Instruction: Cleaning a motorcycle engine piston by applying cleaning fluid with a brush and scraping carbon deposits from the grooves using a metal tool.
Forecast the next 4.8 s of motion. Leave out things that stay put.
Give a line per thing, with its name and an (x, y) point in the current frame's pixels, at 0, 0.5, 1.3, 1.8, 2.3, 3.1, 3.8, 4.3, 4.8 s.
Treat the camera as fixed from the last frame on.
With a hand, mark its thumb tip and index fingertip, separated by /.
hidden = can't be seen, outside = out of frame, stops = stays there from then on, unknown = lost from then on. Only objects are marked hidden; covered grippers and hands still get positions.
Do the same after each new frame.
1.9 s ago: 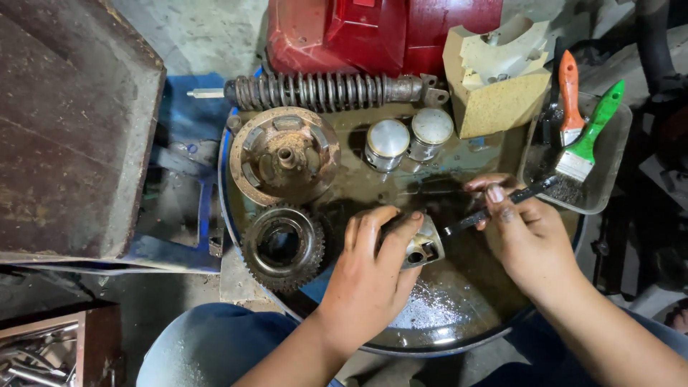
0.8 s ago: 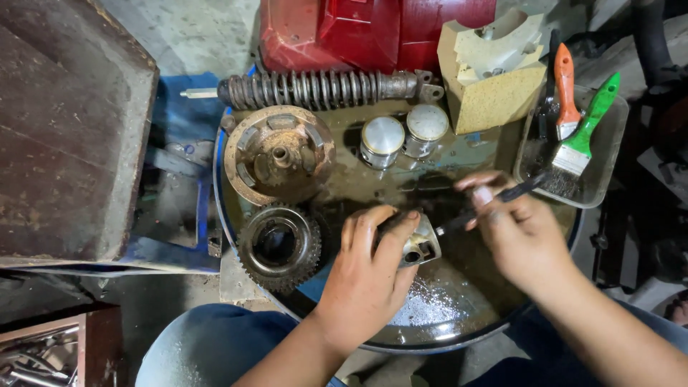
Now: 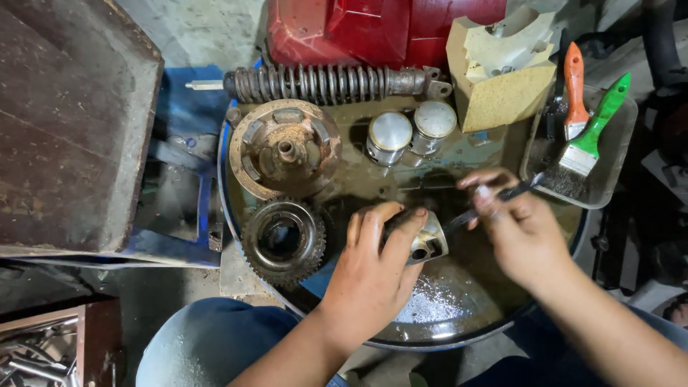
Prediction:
thin black cleaning brush: (490, 204) (497, 199) (493, 202) (502, 195) (492, 206) (500, 199) (496, 204) (499, 197) (503, 194)
right hand: (483, 194)/(481, 234) (491, 184)/(475, 215) (486, 190)/(465, 215) (498, 179)/(488, 225) (482, 194)/(463, 205) (489, 187)/(466, 197) (485, 196)/(469, 218) (496, 181)/(473, 197) (494, 184)/(476, 200)

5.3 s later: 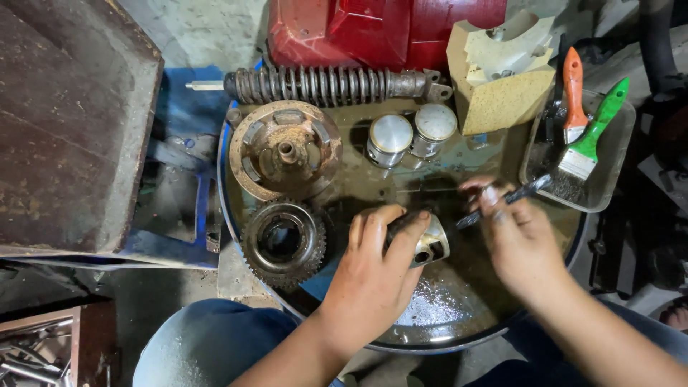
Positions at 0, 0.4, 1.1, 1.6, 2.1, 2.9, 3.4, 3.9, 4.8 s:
thin black cleaning brush: (496, 205) (507, 200) (482, 216) (485, 208) (487, 206) (478, 216) stops
right hand: (485, 197)/(461, 194) (497, 191)/(476, 206) (475, 208)/(470, 219) (477, 197)/(460, 211) (481, 193)/(455, 191) (471, 203)/(475, 241) (470, 203)/(479, 229) (470, 207)/(446, 202) (473, 202)/(474, 226)

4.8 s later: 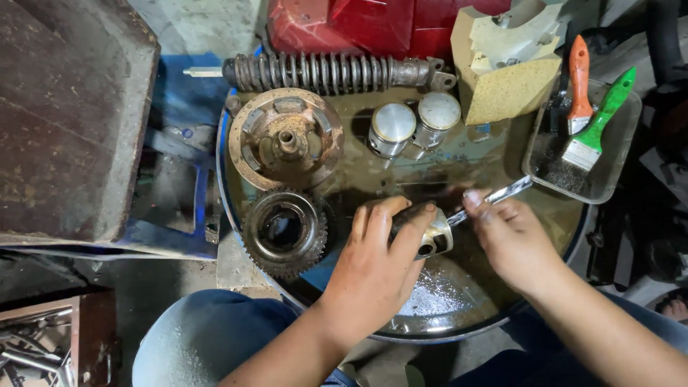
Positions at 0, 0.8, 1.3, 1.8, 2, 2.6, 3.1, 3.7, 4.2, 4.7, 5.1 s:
thin black cleaning brush: (480, 204) (498, 191) (502, 190) (505, 190) (483, 204) (497, 194) (496, 193) (508, 190) (517, 183) (521, 183) (535, 187)
left hand: (418, 250)/(429, 207) (417, 253)/(427, 208) (417, 253)/(427, 208) (419, 255)/(430, 208) (420, 258)/(428, 209) (417, 254)/(428, 209) (416, 250)/(425, 206) (413, 250)/(425, 206) (419, 250)/(419, 201) (428, 256)/(423, 206) (437, 262)/(427, 210)
right hand: (475, 193)/(476, 217) (496, 177)/(473, 194) (500, 175)/(478, 195) (496, 184)/(480, 197) (472, 200)/(454, 212) (486, 184)/(467, 203) (486, 187)/(470, 199) (500, 178)/(479, 197) (521, 172)/(506, 181) (520, 174)/(507, 184) (524, 181)/(505, 193)

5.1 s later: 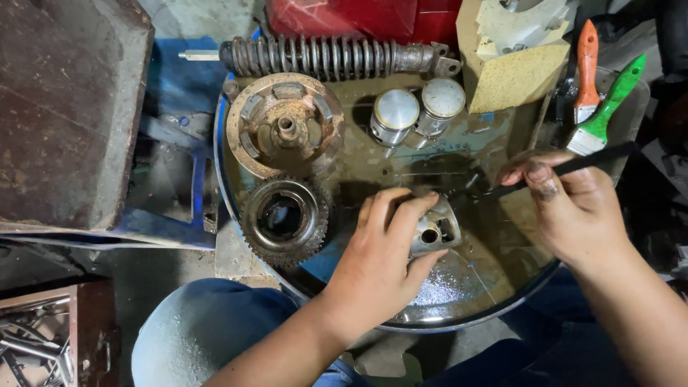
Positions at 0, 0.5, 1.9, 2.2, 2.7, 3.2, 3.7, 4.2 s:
thin black cleaning brush: (542, 176) (554, 186) (543, 178) (555, 200) (551, 177) (542, 186) (550, 189) (538, 185)
left hand: (441, 251)/(431, 199) (449, 260)/(434, 201) (443, 259)/(431, 201) (448, 266)/(437, 207) (447, 265)/(433, 207) (440, 254)/(424, 199) (442, 254)/(431, 199) (445, 261)/(435, 207)
right hand: (532, 170)/(511, 182) (543, 186)/(525, 191) (528, 176)/(506, 187) (535, 191)/(510, 208) (539, 170)/(520, 191) (529, 188)/(500, 196) (533, 189)/(504, 200) (523, 174)/(492, 203)

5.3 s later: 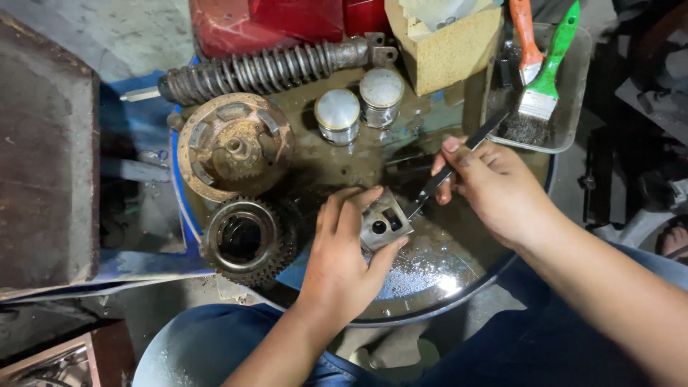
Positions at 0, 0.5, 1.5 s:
thin black cleaning brush: (458, 161) (485, 164) (490, 161)
left hand: (402, 239)/(377, 192) (399, 237)/(379, 198) (408, 257)/(394, 205)
right hand: (447, 138)/(435, 176) (472, 170)/(451, 178) (469, 158)/(451, 184)

